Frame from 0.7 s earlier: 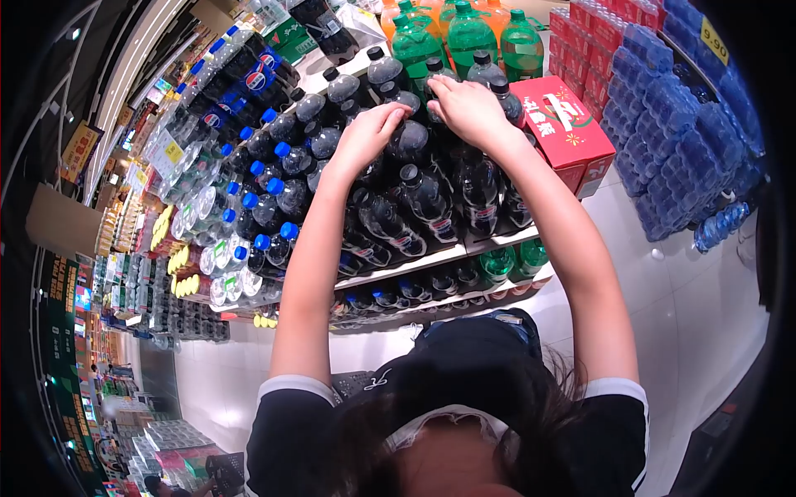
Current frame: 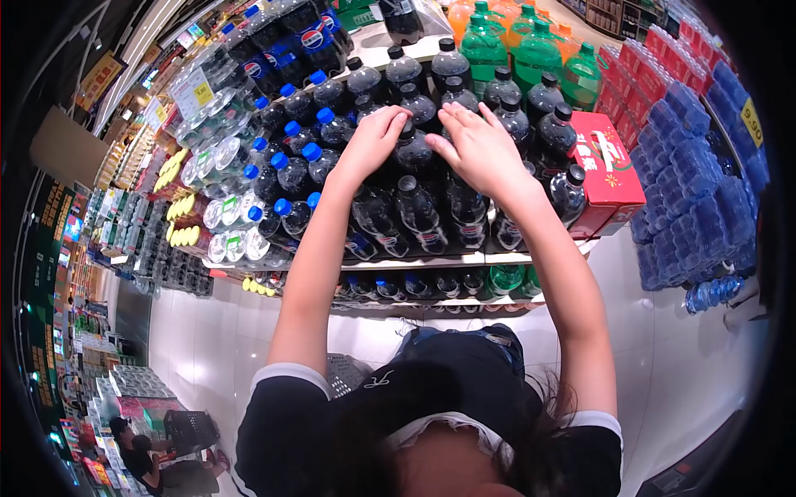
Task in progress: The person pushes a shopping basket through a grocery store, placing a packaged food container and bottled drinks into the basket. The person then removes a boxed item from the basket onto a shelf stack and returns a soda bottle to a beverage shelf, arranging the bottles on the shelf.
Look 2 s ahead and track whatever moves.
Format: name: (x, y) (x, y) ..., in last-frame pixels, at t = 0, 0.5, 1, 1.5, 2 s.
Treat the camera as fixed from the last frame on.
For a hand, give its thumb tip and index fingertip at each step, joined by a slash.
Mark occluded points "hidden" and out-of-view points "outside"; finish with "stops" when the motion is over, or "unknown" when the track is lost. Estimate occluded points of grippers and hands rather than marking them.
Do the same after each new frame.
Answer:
black-capped cola bottle: (413, 152) (364, 156) stops
left hand: (402, 115)/(408, 116) (299, 154)/(301, 140) (241, 180)/(243, 165) (233, 183)/(222, 161) (238, 174)/(242, 162)
right hand: (428, 140)/(442, 109) (359, 148)/(360, 122) (304, 171)/(304, 145) (266, 188)/(269, 158) (264, 156)/(278, 124)

